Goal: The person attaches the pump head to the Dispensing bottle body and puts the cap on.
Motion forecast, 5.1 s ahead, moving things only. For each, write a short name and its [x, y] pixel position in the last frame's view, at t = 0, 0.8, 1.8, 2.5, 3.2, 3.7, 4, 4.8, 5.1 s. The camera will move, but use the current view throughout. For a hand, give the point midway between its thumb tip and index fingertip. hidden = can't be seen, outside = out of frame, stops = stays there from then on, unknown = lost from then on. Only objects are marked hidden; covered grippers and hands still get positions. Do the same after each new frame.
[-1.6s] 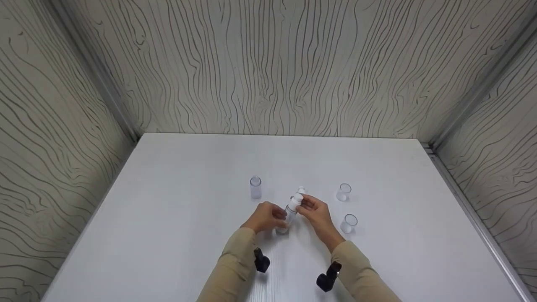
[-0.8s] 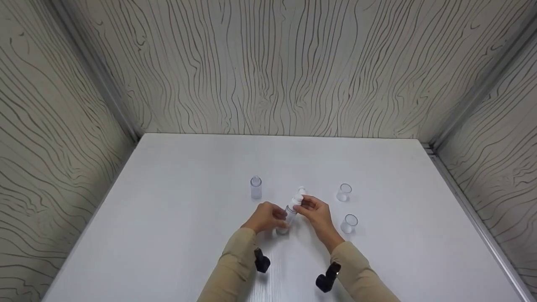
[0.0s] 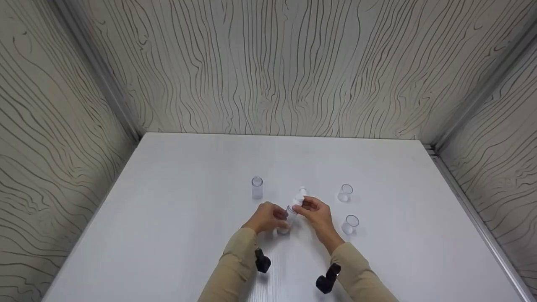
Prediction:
right hand: [302, 210] [304, 209] [304, 210] [308, 209] [322, 207] [337, 208] [344, 209] [352, 225] [355, 230]

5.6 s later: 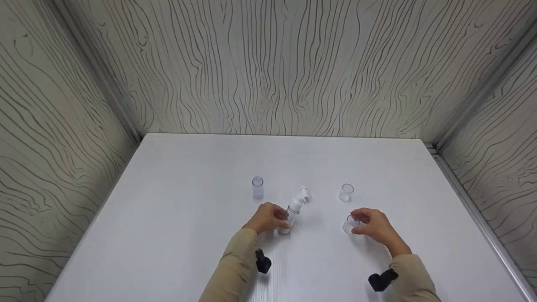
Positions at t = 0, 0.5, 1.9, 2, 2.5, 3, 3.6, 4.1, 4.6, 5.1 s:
clear plastic cap: [351, 224] [351, 224] [342, 219] [340, 218] [332, 213] [332, 205] [329, 198] [323, 196] [318, 196] [313, 195]
right hand: [358, 231] [358, 231] [350, 223] [349, 223] [343, 216] [343, 209] [339, 202] [335, 201] [331, 200] [325, 200]

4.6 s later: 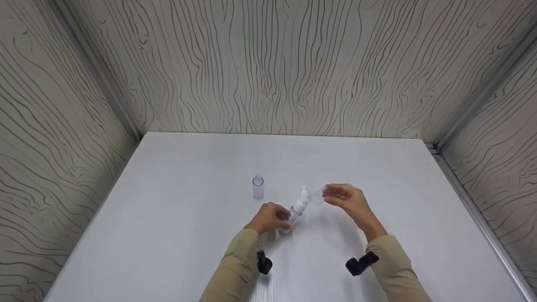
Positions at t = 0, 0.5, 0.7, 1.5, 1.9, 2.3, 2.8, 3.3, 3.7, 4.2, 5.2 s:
clear dispensing bottle body: [292, 220] [293, 220] [293, 220] [293, 220] [293, 220] [293, 220] [293, 220] [293, 220] [291, 220] [291, 221] [285, 209]
white pump head: [301, 204] [301, 204] [301, 204] [302, 204] [302, 204] [302, 204] [302, 204] [302, 205] [299, 204] [299, 205] [290, 193]
clear plastic cap: [319, 195] [313, 195] [312, 196] [306, 199] [304, 202] [303, 203] [303, 204] [302, 206] [299, 205] [299, 205] [290, 193]
left hand: [298, 229] [297, 229] [297, 229] [298, 229] [298, 229] [298, 229] [298, 230] [298, 230] [297, 231] [297, 230] [293, 217]
right hand: [331, 200] [326, 200] [324, 200] [318, 202] [316, 205] [312, 208] [312, 210] [312, 210] [307, 210] [313, 212] [314, 221]

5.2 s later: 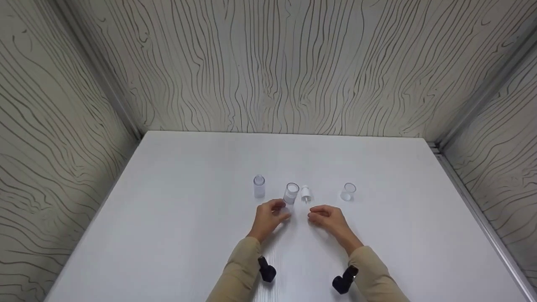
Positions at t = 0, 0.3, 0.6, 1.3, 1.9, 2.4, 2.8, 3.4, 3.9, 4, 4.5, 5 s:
left hand: [295, 216] [294, 212] [294, 210] [293, 209] [289, 211] [274, 208] [266, 204] [263, 196] [265, 191] stops
right hand: [316, 220] [316, 220] [316, 221] [316, 221] [314, 219] [317, 211] [318, 209] [315, 205] stops

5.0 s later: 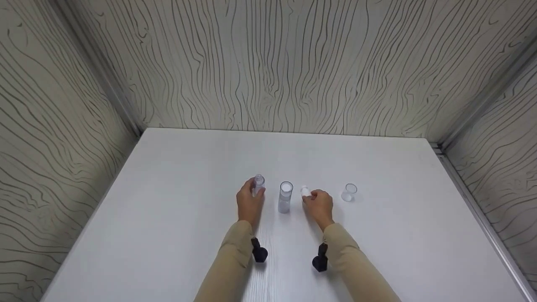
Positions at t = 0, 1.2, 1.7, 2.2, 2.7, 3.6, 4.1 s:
clear dispensing bottle body: [258, 185] [258, 195] [261, 205] [274, 218] [294, 221] [309, 216] [311, 217]
white pump head: [306, 193] [312, 194] [313, 196] [315, 196] [319, 193] [326, 193] [322, 197]
left hand: [266, 191] [267, 201] [270, 212] [284, 225] [304, 229] [319, 222] [320, 224]
right hand: [314, 203] [319, 205] [320, 207] [321, 206] [324, 204] [328, 204] [326, 209]

